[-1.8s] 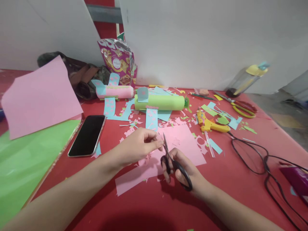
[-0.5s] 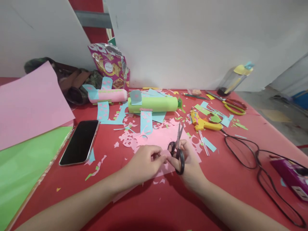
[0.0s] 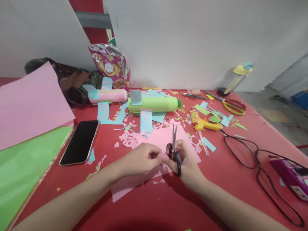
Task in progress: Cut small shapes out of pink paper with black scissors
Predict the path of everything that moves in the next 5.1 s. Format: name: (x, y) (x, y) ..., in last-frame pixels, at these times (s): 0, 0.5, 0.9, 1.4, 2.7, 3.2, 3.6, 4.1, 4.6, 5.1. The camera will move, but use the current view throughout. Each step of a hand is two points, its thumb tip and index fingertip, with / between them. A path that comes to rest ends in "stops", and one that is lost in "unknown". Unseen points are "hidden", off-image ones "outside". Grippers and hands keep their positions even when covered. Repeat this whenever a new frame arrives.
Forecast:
black scissors: (174, 152) (167, 161) (167, 163) (167, 163) (167, 161) (167, 162) (167, 161) (168, 162) (167, 163) (171, 154)
small pink paper piece: (163, 157) (150, 133) (154, 140) (156, 141) (158, 145) (158, 144) (159, 144) (160, 145) (160, 145) (162, 149)
left hand: (162, 158)/(154, 165) (154, 134)/(150, 142) (158, 141)/(153, 152) (159, 145)/(156, 154) (163, 142)/(159, 157) (163, 142)/(160, 157) (164, 144)/(162, 156) (164, 145)/(162, 157) (165, 144)/(161, 158) (166, 147)/(161, 159)
right hand: (162, 160)/(175, 150) (162, 174)/(168, 160) (171, 175)/(167, 163) (171, 175)/(168, 164) (171, 168)/(167, 165) (169, 167)/(167, 166) (172, 165)/(168, 165) (168, 167)/(166, 166) (165, 166)/(165, 165) (166, 158)/(172, 156)

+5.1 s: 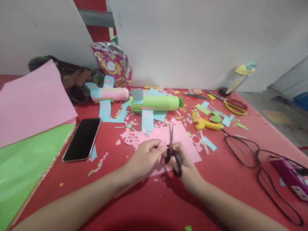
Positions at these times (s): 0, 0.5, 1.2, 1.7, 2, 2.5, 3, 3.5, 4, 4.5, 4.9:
black scissors: (172, 151) (178, 149) (180, 147) (169, 157) (168, 160) stops
small pink paper piece: (164, 147) (166, 154) (167, 152) (151, 129) (154, 133) (157, 138) stops
left hand: (167, 145)/(162, 157) (168, 155)/(166, 166) (168, 151)/(164, 161) (153, 130)/(150, 139) (154, 135)/(148, 144) (156, 141)/(151, 150) (156, 140)/(152, 151) (156, 141)/(152, 150) (157, 140)/(153, 149) (156, 140)/(151, 151) (159, 142)/(154, 150)
right hand: (168, 155)/(174, 154) (165, 155)/(177, 148) (168, 152)/(179, 147) (168, 165)/(168, 157) (168, 173)/(166, 161) (174, 173)/(166, 163) (174, 172)/(167, 163) (175, 171)/(168, 163) (174, 167)/(168, 165) stops

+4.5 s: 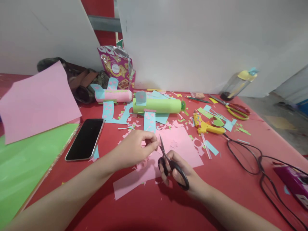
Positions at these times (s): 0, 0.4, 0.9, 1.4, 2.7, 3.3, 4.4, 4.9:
black scissors: (168, 163) (169, 163) (170, 161) (171, 161) (170, 162) (169, 163) (181, 152) (179, 154)
small pink paper piece: (158, 140) (159, 140) (161, 141) (161, 142) (162, 145) (163, 146) (168, 158) (168, 161)
left hand: (159, 143)/(154, 153) (161, 144)/(157, 153) (162, 142)/(157, 152) (162, 144)/(161, 154) (167, 146)/(162, 157) (166, 146)/(164, 159) (169, 159)/(163, 168) (166, 162)/(157, 168)
right hand: (175, 170)/(171, 168) (175, 170)/(171, 168) (174, 168)/(171, 166) (175, 168)/(171, 166) (173, 168)/(169, 167) (170, 168)/(168, 167) (168, 160)/(179, 152) (167, 163)/(178, 154)

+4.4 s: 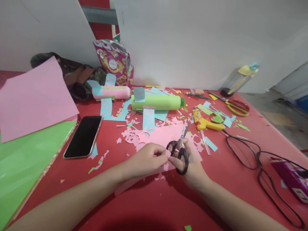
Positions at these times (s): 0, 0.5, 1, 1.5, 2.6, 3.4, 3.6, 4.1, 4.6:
black scissors: (180, 148) (179, 150) (180, 147) (182, 145) (185, 144) (168, 158) stops
small pink paper piece: (167, 154) (167, 157) (168, 154) (170, 152) (171, 150) (157, 132) (159, 135) stops
left hand: (169, 155)/(162, 164) (165, 159)/(157, 164) (162, 149)/(161, 157) (169, 151)/(161, 161) (170, 149)/(168, 160) (156, 131)/(155, 140) (160, 136)/(159, 146) stops
right hand: (167, 156)/(178, 148) (166, 159)/(178, 150) (169, 154)/(181, 147) (169, 151)/(182, 146) (172, 150)/(183, 146) (170, 170)/(169, 159) (171, 170)/(168, 160) (174, 168)/(169, 159) (175, 168)/(169, 159)

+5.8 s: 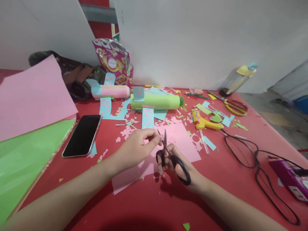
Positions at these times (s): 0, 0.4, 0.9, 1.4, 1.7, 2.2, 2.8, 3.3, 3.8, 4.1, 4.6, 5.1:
left hand: (161, 136)/(157, 147) (161, 137)/(158, 147) (160, 136)/(157, 147) (159, 136)/(155, 147) (158, 137)/(156, 146) (159, 136)/(155, 147) (161, 138)/(155, 149) (160, 138)/(155, 149) (160, 139)/(157, 150) (162, 139)/(158, 152) (163, 141)/(160, 153) (164, 140)/(162, 152)

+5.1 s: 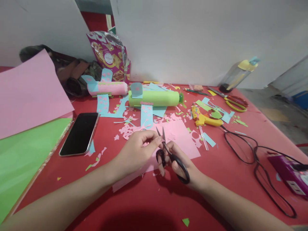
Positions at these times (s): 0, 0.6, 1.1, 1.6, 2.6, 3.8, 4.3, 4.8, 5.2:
black scissors: (168, 154) (167, 154) (168, 155) (167, 156) (168, 156) (168, 156) (174, 146) (184, 139) (183, 138)
small pink paper piece: (161, 138) (161, 138) (162, 140) (162, 140) (163, 141) (163, 142) (162, 141) (167, 145) (168, 147)
left hand: (163, 137)/(161, 150) (164, 137)/(160, 152) (163, 139)/(160, 153) (163, 140)/(159, 153) (164, 140)/(161, 155) (164, 141)/(162, 156) (163, 139)/(161, 154) (167, 146)/(167, 156) (167, 146)/(164, 157)
right hand: (174, 163)/(169, 157) (171, 163)/(169, 157) (170, 164)/(167, 158) (169, 164)/(167, 158) (169, 165)/(166, 159) (169, 164)/(165, 160) (173, 152)/(172, 150) (169, 145)/(182, 141) (170, 145)/(182, 141)

